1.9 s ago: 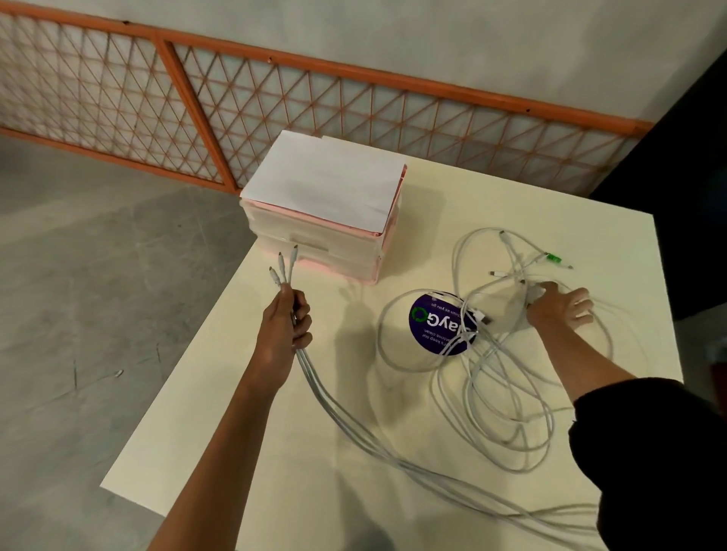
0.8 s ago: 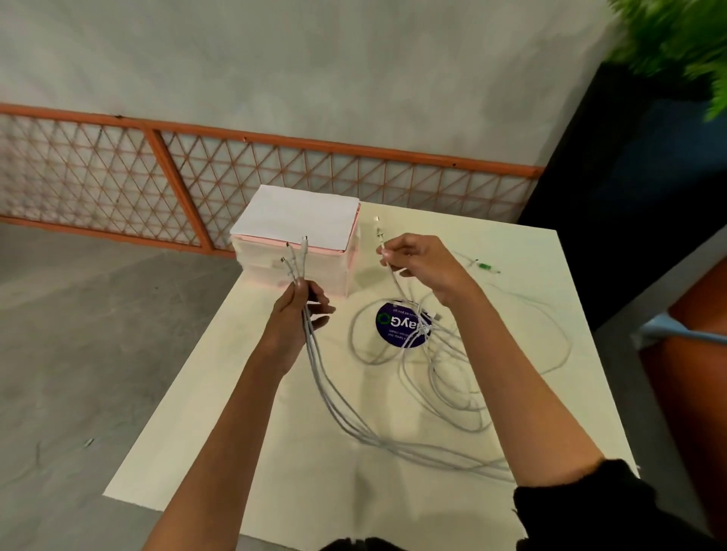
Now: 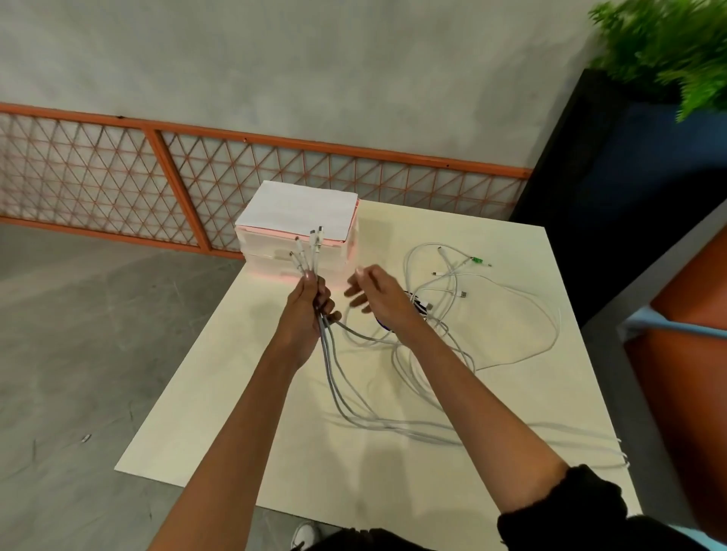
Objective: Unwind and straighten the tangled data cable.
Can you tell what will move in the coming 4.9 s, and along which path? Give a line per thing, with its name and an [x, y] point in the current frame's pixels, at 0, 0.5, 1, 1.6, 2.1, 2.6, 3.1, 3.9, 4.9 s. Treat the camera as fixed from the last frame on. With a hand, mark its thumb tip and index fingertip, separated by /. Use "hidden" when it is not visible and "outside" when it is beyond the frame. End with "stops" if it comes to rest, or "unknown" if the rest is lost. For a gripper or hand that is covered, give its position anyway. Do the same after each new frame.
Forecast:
bundle of grey data cables: [345, 407] [345, 382] [337, 370] [344, 388] [346, 387] [349, 390] [342, 406] [345, 387] [343, 378]
grey data cable: [375, 340] [385, 337] [392, 309] [414, 308] [424, 272] [396, 281] [360, 319] [401, 281] [409, 252]
left hand: [310, 270]/[323, 292] [267, 260]/[283, 279] [234, 269]/[249, 286] [250, 275]/[264, 294] [251, 275]/[265, 294] [264, 270]/[277, 289] [334, 281]/[335, 301] [303, 266]/[309, 285] [282, 268]/[291, 285]
right hand: [356, 270]/[350, 285] [434, 347]/[428, 356] [506, 304]/[487, 293] [481, 270]/[492, 277] [491, 209]/[483, 230] [438, 212]/[431, 215] [378, 282]/[380, 280] [473, 285]/[488, 293] [480, 248]/[482, 271]

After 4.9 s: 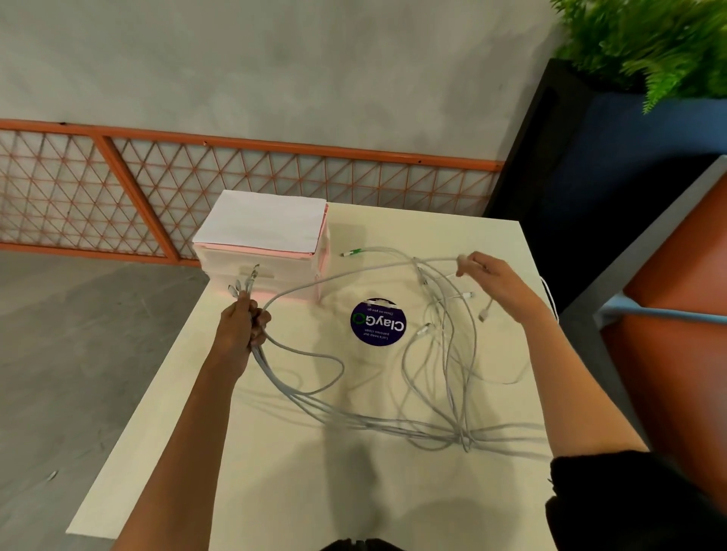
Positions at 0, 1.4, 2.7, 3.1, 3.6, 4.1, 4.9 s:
bundle of grey data cables: [318, 407] [325, 407] [313, 375] [311, 388] [294, 369] [320, 365] [335, 372]
grey data cable: [381, 266] [389, 406] [396, 349] [418, 362] [408, 359] [437, 388] [434, 378]
left hand: [244, 291]/[255, 310] [229, 299]/[242, 320] [208, 284]/[218, 302] [217, 287]/[230, 304] [238, 273]/[243, 293] [213, 282]/[222, 292] [228, 304]/[234, 306]
right hand: [454, 257]/[458, 280] [519, 441]/[534, 437] [368, 383]/[373, 393] [350, 372]/[356, 384] [289, 366]/[306, 399] [356, 380]/[378, 403] [386, 381]/[400, 413]

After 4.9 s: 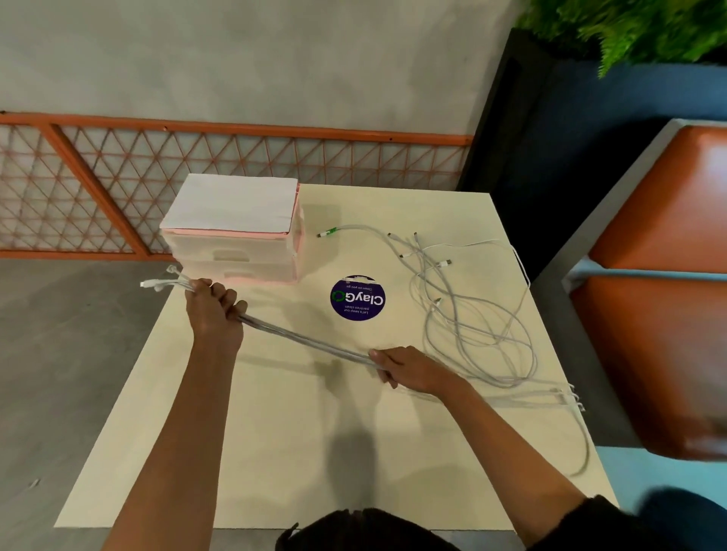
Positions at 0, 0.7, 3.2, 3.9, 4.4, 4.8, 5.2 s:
bundle of grey data cables: [318, 345] [340, 391] [340, 374] [318, 359] [333, 377] [337, 374] [330, 377]
left hand: [205, 285]/[211, 287] [286, 283]/[289, 298] [273, 268]/[277, 286] [231, 257]/[241, 275] [225, 270]/[237, 285] [233, 267]/[242, 290] [243, 280]/[240, 299]
right hand: [369, 350]/[384, 379] [522, 325]/[531, 364] [559, 351]/[578, 362] [320, 371]/[352, 391] [402, 392]/[423, 413] [444, 341]/[456, 331] [446, 303]/[441, 300]

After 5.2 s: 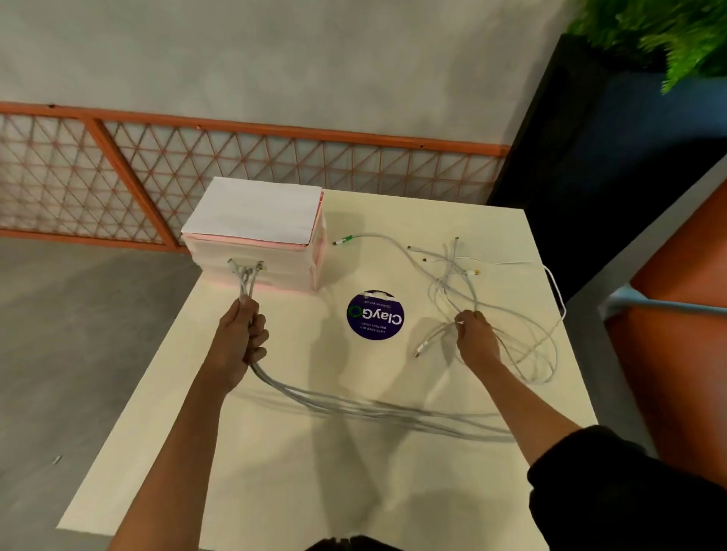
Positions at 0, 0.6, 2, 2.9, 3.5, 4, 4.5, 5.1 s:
bundle of grey data cables: [335, 406] [339, 395] [344, 409] [344, 410] [346, 409] [348, 405] [347, 393] [347, 386]
grey data cable: [500, 341] [486, 304] [452, 309] [452, 344] [451, 358] [399, 321] [381, 346] [402, 320]
thin white cable: [545, 269] [539, 264] [539, 298] [525, 308] [526, 310] [527, 311] [523, 301] [461, 279]
left hand: [252, 296]/[248, 317] [262, 286]/[261, 308] [293, 283]/[308, 300] [309, 274]/[326, 287] [318, 275]/[333, 282] [289, 272]/[302, 280] [248, 277]/[262, 285] [237, 278]/[251, 289]
right hand: [465, 328]/[460, 323] [448, 288]/[449, 289] [396, 292]/[389, 284] [351, 286]/[354, 279] [332, 315]/[343, 303] [403, 282]/[396, 279] [474, 284]/[484, 291] [437, 295]/[464, 315]

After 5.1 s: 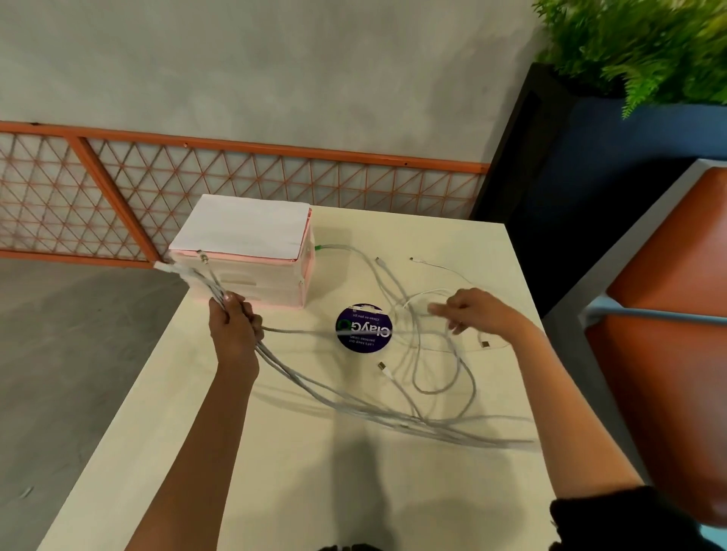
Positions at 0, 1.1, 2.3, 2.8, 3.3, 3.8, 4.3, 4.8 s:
bundle of grey data cables: [338, 400] [336, 389] [330, 401] [344, 380] [357, 377] [369, 389] [368, 403] [363, 403]
grey data cable: [392, 333] [378, 359] [367, 401] [394, 396] [419, 392] [442, 388] [421, 354] [421, 345]
thin white cable: [449, 292] [480, 300] stops
left hand: [229, 294]/[242, 304] [224, 292]/[240, 301] [306, 280]/[317, 297] [314, 300]/[324, 328] [286, 286]/[298, 315] [273, 291]/[284, 316] [278, 299]/[287, 328] [269, 309]/[280, 334]
right hand: [426, 308]/[453, 327] [408, 361]/[402, 362] [265, 248]/[272, 253] [297, 208]/[292, 226] [397, 424]/[389, 396] [458, 393]/[459, 395] [474, 328]/[469, 340] [491, 332]/[500, 316]

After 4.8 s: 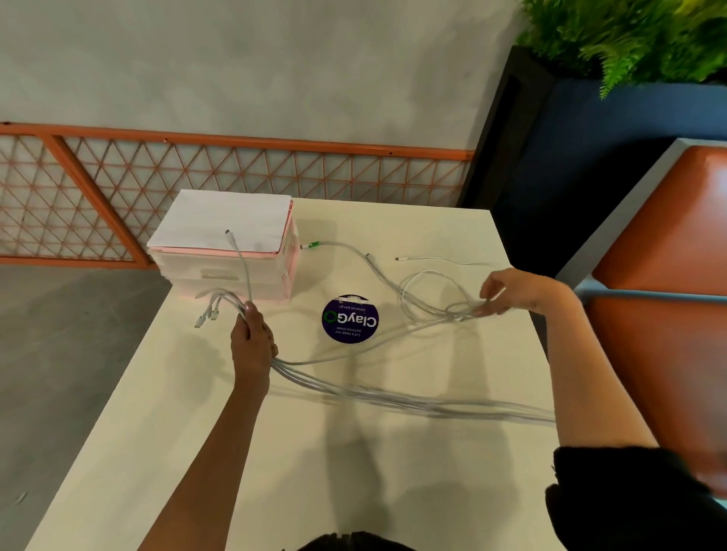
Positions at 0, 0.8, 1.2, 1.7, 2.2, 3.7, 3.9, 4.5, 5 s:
bundle of grey data cables: [346, 392] [347, 404] [350, 396] [347, 385] [336, 395] [344, 399] [346, 400] [345, 395] [327, 382]
grey data cable: [403, 333] [399, 355] [423, 388] [421, 395] [406, 356] [395, 282] [414, 338] [423, 370] [460, 401]
left hand: [249, 302]/[260, 327] [258, 314]/[267, 338] [258, 304]/[267, 329] [241, 299]/[254, 325] [228, 312]/[244, 336] [230, 307]/[246, 330] [230, 305]/[247, 329] [235, 302]/[249, 323] [236, 291]/[251, 315]
right hand: [473, 317]/[482, 301] [493, 238]/[484, 234] [423, 338]/[416, 327] [398, 401]/[406, 422] [461, 373]/[469, 371] [454, 251]/[445, 278] [451, 307]/[456, 322] [510, 371]/[504, 379] [315, 377]/[318, 350]

